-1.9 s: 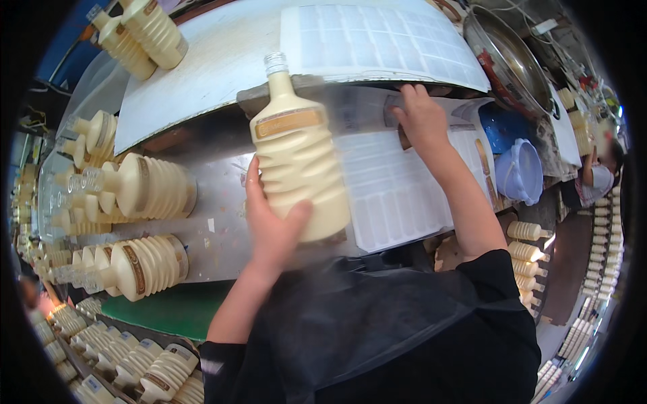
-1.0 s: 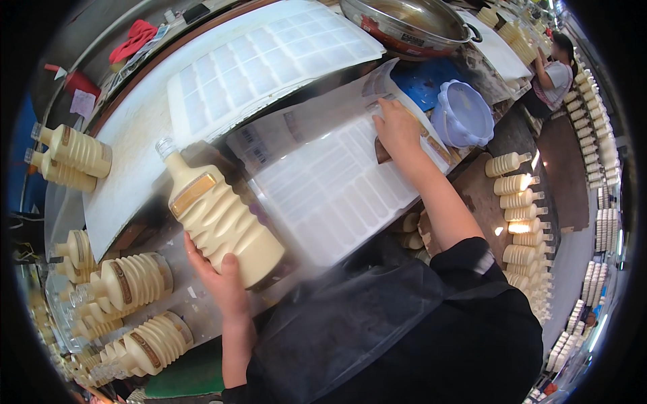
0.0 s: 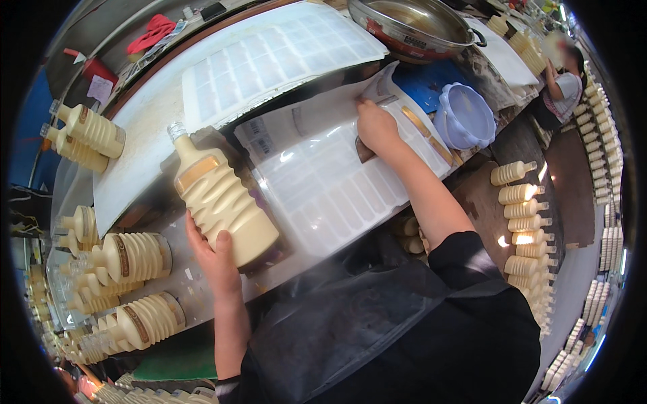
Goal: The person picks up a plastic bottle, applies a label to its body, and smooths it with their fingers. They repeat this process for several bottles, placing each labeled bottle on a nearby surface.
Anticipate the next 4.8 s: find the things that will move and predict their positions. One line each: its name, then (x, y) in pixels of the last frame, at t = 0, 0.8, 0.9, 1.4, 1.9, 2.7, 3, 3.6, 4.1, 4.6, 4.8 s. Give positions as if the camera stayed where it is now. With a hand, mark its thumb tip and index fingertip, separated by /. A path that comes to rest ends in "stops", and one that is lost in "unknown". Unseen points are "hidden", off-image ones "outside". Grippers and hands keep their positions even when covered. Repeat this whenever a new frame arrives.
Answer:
flat brown scraper: (365, 149) (386, 190) (389, 196) (405, 231) (351, 266) (318, 270) (315, 256) (327, 231) (316, 250) stops
clear label with gold emblem: hidden (366, 180) (373, 188) (372, 199) (278, 213) (238, 244) (243, 234) stops
left hand: (223, 229)/(191, 206) (221, 229)/(180, 214) (226, 236)/(185, 221) (309, 243)/(306, 232) (275, 226)/(267, 221) (220, 259)/(219, 255) (229, 258)/(231, 260) (227, 242)/(211, 226) (234, 240)/(212, 226) stops
right hand: (365, 116)/(360, 110) (376, 223)/(376, 197) (380, 230)/(380, 201) (383, 202)/(373, 205) (300, 223)/(279, 206) (263, 254)/(268, 252) (265, 225)/(274, 226) (278, 197)/(278, 193) (265, 224)/(265, 203) stops

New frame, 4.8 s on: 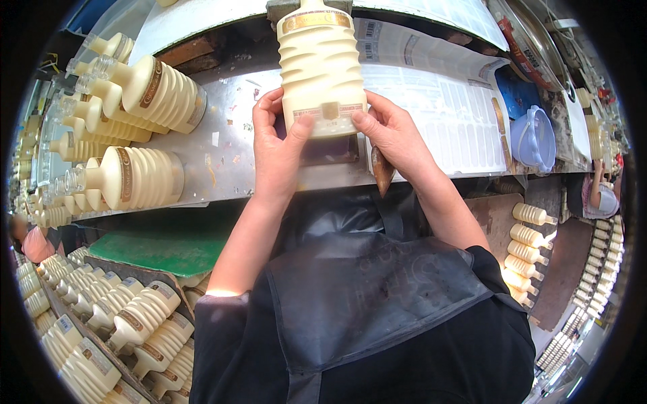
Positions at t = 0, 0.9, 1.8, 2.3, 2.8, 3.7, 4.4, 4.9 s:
flat brown scraper: (382, 169) (382, 168) (393, 162) (401, 157) (396, 186) (382, 170) stops
clear label with gold emblem: (330, 110) (330, 112) (335, 112) (355, 107) (302, 111) (329, 114) stops
left hand: (311, 113)/(283, 89) (306, 113)/(283, 91) (330, 141)/(286, 97) (337, 137)/(291, 95) (308, 132)/(278, 100) (299, 118)/(284, 98) stops
right hand: (351, 113)/(346, 97) (354, 110)/(346, 100) (378, 98)/(364, 102) (380, 109)/(365, 103) (377, 130)/(358, 99) (355, 114)/(352, 100) stops

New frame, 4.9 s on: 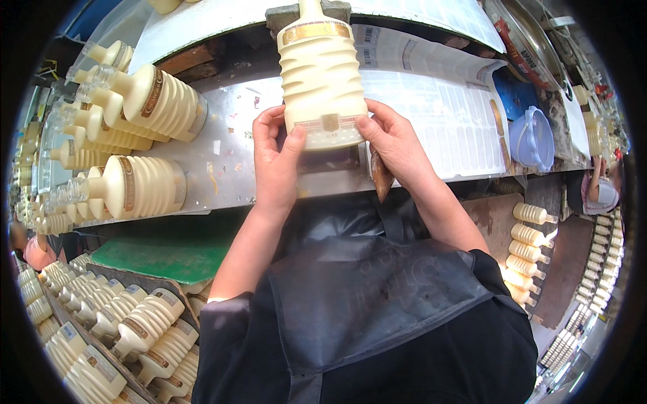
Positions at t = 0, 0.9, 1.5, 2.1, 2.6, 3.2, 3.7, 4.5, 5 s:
flat brown scraper: (381, 174) (373, 144) (381, 146) (375, 146) (369, 148) (375, 139) (382, 133) (376, 126) (350, 140)
clear label with gold emblem: (331, 122) (333, 123) (339, 120) (355, 123) (342, 127) (326, 121) (323, 122) (341, 119) (361, 115)
left hand: (300, 127)/(284, 107) (307, 116)/(284, 100) (328, 145)/(287, 104) (342, 140)/(313, 103) (332, 147)/(288, 105) (291, 120)/(277, 102) (286, 121)/(277, 103) (330, 145)/(289, 107) (331, 136)/(302, 104)
right hand: (358, 118)/(352, 107) (378, 129)/(385, 117) (385, 128)/(389, 116) (383, 123)/(384, 113) (375, 128)/(378, 116) (380, 123)/(383, 113) (384, 122)/(387, 111) (382, 134)/(384, 123) (351, 174)/(336, 157)

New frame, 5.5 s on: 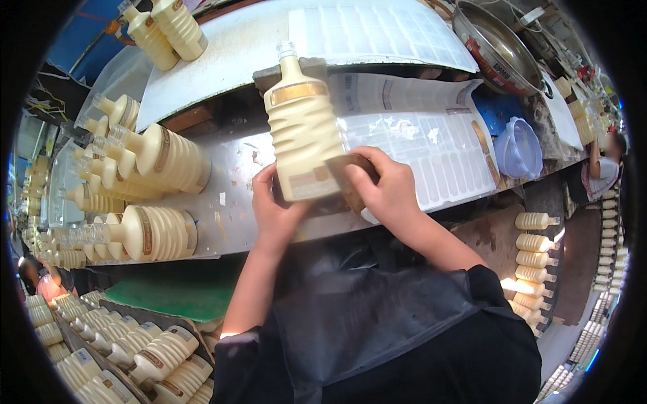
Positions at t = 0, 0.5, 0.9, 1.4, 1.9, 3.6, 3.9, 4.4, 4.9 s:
cream ribbed bottle: (304, 133) (292, 128) (303, 125) stops
flat brown scraper: (351, 180) (373, 160) (391, 166) (405, 149) (404, 223) (354, 136) stops
translucent patterned label strip: hidden hidden hidden hidden (391, 149) (296, 94) (298, 97) stops
left hand: (313, 194)/(276, 163) (298, 195)/(266, 162) (314, 187)/(296, 153) (307, 191)/(296, 160) (313, 196)/(297, 158) (275, 99)/(275, 106) (270, 96)/(269, 96) (277, 93)/(275, 94) (276, 93)/(274, 93)
right hand: (353, 168)/(357, 154) (377, 144)/(368, 139) (379, 125)/(377, 135) (401, 117)/(393, 107) (401, 190)/(395, 162) (317, 91)/(321, 101) (324, 91)/(331, 98) (325, 90)/(330, 98) (330, 88)/(334, 93)

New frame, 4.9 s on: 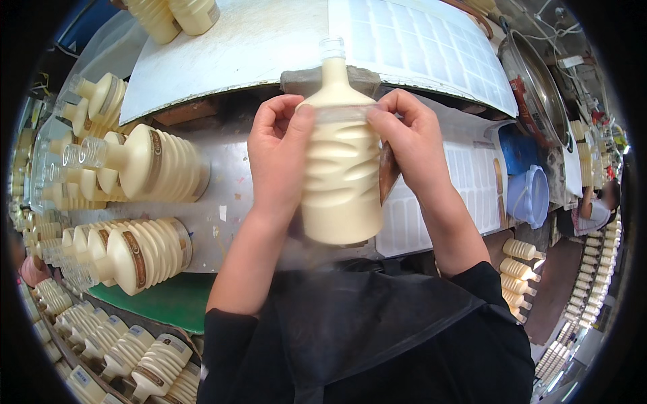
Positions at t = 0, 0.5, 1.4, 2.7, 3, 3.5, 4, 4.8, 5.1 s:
flat brown scraper: (388, 173) (394, 168) (388, 174) (381, 179) (394, 170) (388, 205) (400, 181) (396, 171) (396, 171)
left hand: (308, 105)/(302, 100) (309, 106)/(308, 99) (324, 121)/(301, 96) (328, 107)/(309, 97) (322, 108)/(306, 96) (324, 146)/(307, 108) (352, 148)/(300, 107) (307, 104)/(310, 102) (307, 104)/(311, 103)
right hand: (376, 110)/(377, 116) (372, 101)/(363, 104) (375, 104)/(360, 100) (356, 109)/(359, 102) (381, 101)/(363, 99) (388, 142)/(377, 120) (388, 135)/(368, 117) (370, 107)/(365, 101) (370, 107)/(367, 100)

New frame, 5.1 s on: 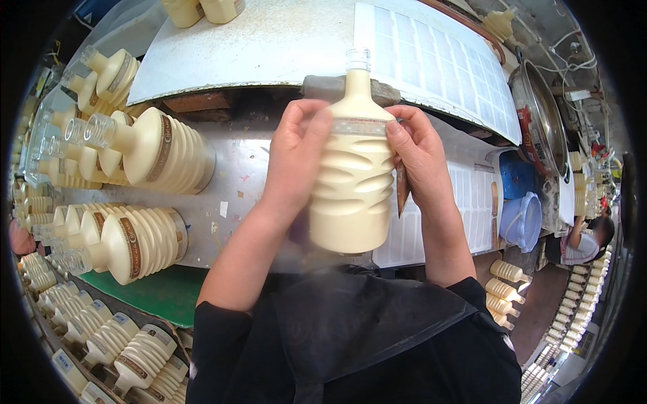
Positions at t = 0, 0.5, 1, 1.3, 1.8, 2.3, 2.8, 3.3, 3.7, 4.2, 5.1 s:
flat brown scraper: (402, 186) (402, 185) (410, 184) (412, 187) (402, 186) (394, 189) (395, 189) (411, 145) (402, 149) (399, 132) (393, 100)
left hand: (326, 110)/(328, 109) (322, 106)/(331, 109) (351, 157)/(326, 121) (365, 166)/(329, 125) (322, 118)/(324, 108) (312, 111)/(327, 109) (311, 112)/(327, 109) (317, 110)/(330, 105) (311, 105)/(331, 103) (283, 102)/(336, 101) (345, 128)/(336, 102)
right hand: (386, 121)/(382, 114) (387, 121)/(383, 113) (403, 115)/(386, 114) (404, 126)/(381, 126) (392, 120)/(381, 116) (380, 120)/(377, 118) (380, 122)/(376, 119) (415, 104)/(402, 100) (407, 135)/(411, 114) (359, 169)/(348, 148) (407, 93)/(413, 68)

